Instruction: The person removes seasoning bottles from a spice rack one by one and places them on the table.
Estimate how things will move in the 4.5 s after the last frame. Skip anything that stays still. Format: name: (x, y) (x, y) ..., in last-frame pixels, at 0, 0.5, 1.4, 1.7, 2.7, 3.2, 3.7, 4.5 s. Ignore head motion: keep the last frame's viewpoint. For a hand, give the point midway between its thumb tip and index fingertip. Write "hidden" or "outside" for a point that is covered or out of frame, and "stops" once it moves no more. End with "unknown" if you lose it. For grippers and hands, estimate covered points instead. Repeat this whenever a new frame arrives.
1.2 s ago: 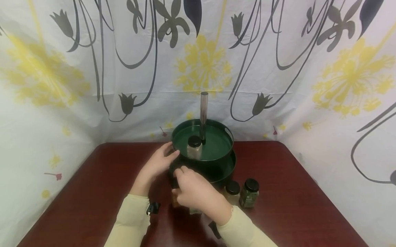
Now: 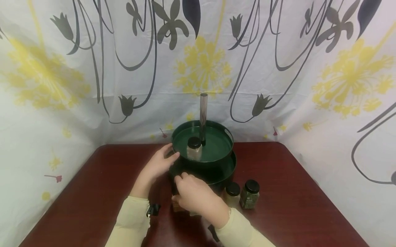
pale gray seasoning jar with black lid: (194, 150) (194, 150) (194, 150) (194, 150) (195, 148) (166, 152) (154, 174) (159, 198)
left hand: (179, 148) (179, 148) (192, 147) (194, 150) (201, 139) (175, 137) (164, 160) (170, 188)
right hand: (179, 192) (187, 178) (202, 165) (202, 167) (208, 167) (220, 166) (213, 167) (206, 167)

